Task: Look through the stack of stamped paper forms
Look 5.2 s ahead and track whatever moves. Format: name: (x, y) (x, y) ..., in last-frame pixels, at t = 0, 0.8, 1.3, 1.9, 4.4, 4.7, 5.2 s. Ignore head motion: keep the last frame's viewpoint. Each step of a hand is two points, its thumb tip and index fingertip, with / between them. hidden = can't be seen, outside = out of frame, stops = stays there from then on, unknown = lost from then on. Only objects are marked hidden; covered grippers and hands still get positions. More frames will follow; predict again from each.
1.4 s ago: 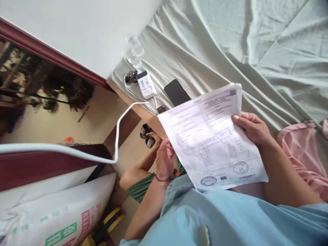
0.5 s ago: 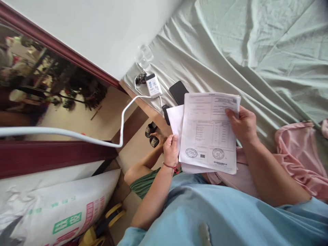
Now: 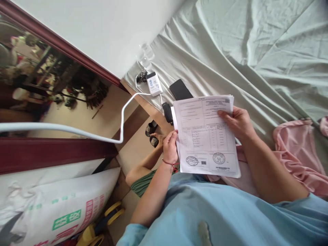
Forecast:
left hand: (176, 132)/(178, 132) (178, 132)/(171, 132) (176, 133)/(178, 133) (181, 134)/(178, 135) (173, 130)/(175, 135) (176, 130)/(175, 138) (177, 129)/(175, 138)
right hand: (218, 112)/(214, 111) (225, 109)/(224, 111) (219, 112)/(216, 110) (220, 110)/(222, 113) (219, 112)/(217, 113) (224, 108)/(224, 110) unknown

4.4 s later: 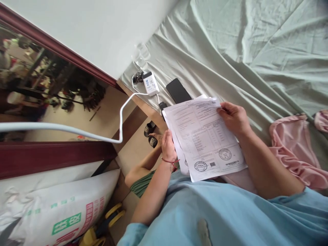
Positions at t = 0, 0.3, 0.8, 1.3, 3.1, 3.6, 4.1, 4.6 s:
stack of stamped paper forms: (204, 139) (203, 135) (198, 137) (199, 137) (204, 131) (199, 138) (200, 139) (207, 134)
left hand: (171, 129)/(173, 135) (174, 129)/(173, 137) (174, 129)/(173, 138) (178, 130)/(177, 132) (174, 132)/(175, 129) (173, 131)/(176, 131) (174, 132)/(176, 131) (177, 128)/(178, 126)
right hand: (216, 110)/(214, 111) (221, 106)/(221, 108) unknown

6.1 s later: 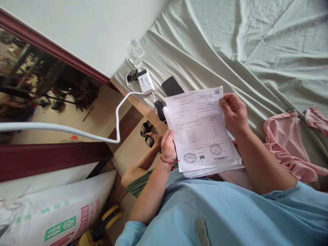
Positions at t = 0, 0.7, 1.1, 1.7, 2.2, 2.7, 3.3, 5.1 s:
stack of stamped paper forms: (201, 133) (200, 135) (200, 134) (201, 138) (196, 137) (197, 136) (198, 134) (199, 138)
black smartphone: (173, 87) (173, 87) (173, 87) (173, 87) (173, 87) (173, 87) (173, 87) (178, 77)
left hand: (173, 129)/(176, 127) (173, 131)/(176, 129) (171, 134)/(175, 127) (168, 125)/(172, 119) (167, 124)/(171, 119) (170, 121)/(173, 119) (167, 118)/(173, 119) (169, 124)/(171, 130)
right hand: (220, 99)/(219, 103) (216, 101)/(218, 100) (211, 110)/(209, 110) (211, 107)/(208, 108) (217, 110)/(217, 105) (195, 94)/(188, 93) (175, 105)/(177, 112) (165, 83)/(177, 72)

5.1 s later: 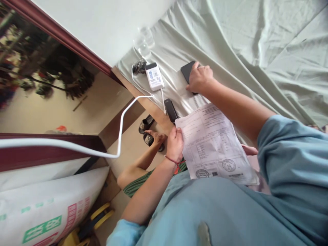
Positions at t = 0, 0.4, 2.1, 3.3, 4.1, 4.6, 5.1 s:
stack of stamped paper forms: (213, 145) (214, 145) (207, 142) (208, 140) (207, 139) stops
black smartphone: (192, 76) (199, 68) (199, 68) (196, 68) (208, 71) (229, 63) (233, 66)
small black oblong device: (171, 111) (171, 111) (177, 104) (175, 98) stops
left hand: (180, 127)/(182, 134) (182, 124)/(182, 134) (180, 118)/(177, 120) (180, 121)/(180, 122) (180, 120)/(179, 121) stops
right hand: (177, 81)/(189, 70) (169, 89)/(174, 76) (164, 95)/(168, 90) (185, 71)/(198, 56) (200, 71)/(212, 62) (221, 68)/(233, 48) (203, 93)/(201, 96)

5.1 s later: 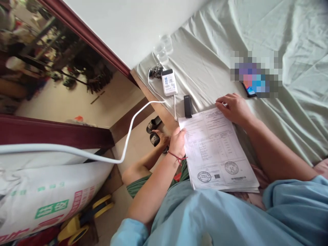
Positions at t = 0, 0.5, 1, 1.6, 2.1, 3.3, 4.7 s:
black smartphone: (252, 81) (252, 81) (252, 82) (247, 105) (249, 112) stops
left hand: (190, 127)/(188, 127) (189, 127)/(188, 127) (190, 127)/(188, 129) (189, 127)/(188, 128) (188, 128)/(186, 133) stops
right hand: (217, 104)/(214, 106) (224, 99)/(219, 101) (242, 92)/(270, 72) (240, 113)/(249, 98) (239, 114)/(237, 107) (241, 111)/(240, 110) (261, 107)/(256, 103)

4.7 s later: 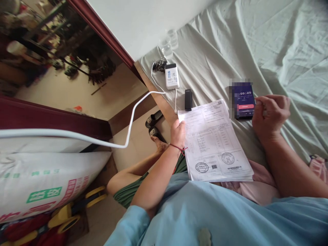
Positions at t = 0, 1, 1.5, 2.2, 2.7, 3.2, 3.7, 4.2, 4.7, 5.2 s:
stack of stamped paper forms: (213, 142) (209, 143) (214, 136) (215, 134) (214, 133) (215, 133) (217, 133) (215, 133) (215, 133) (217, 131)
left hand: (186, 120)/(183, 126) (178, 127)/(179, 125) (185, 129)/(181, 133) (183, 127)/(182, 126) (187, 126)/(183, 131) (183, 126)/(178, 126) (182, 127)/(182, 127) (180, 125)/(183, 127) (186, 126)/(181, 131) (182, 125)/(179, 128)
right hand: (257, 103)/(253, 100) (220, 127)/(219, 127) (228, 116)/(230, 117) (234, 113)/(231, 113) (233, 113)/(229, 113) (235, 113)/(234, 114) (235, 112)/(233, 110) (232, 114)/(231, 111) (233, 113)/(233, 115) (237, 111)/(239, 114)

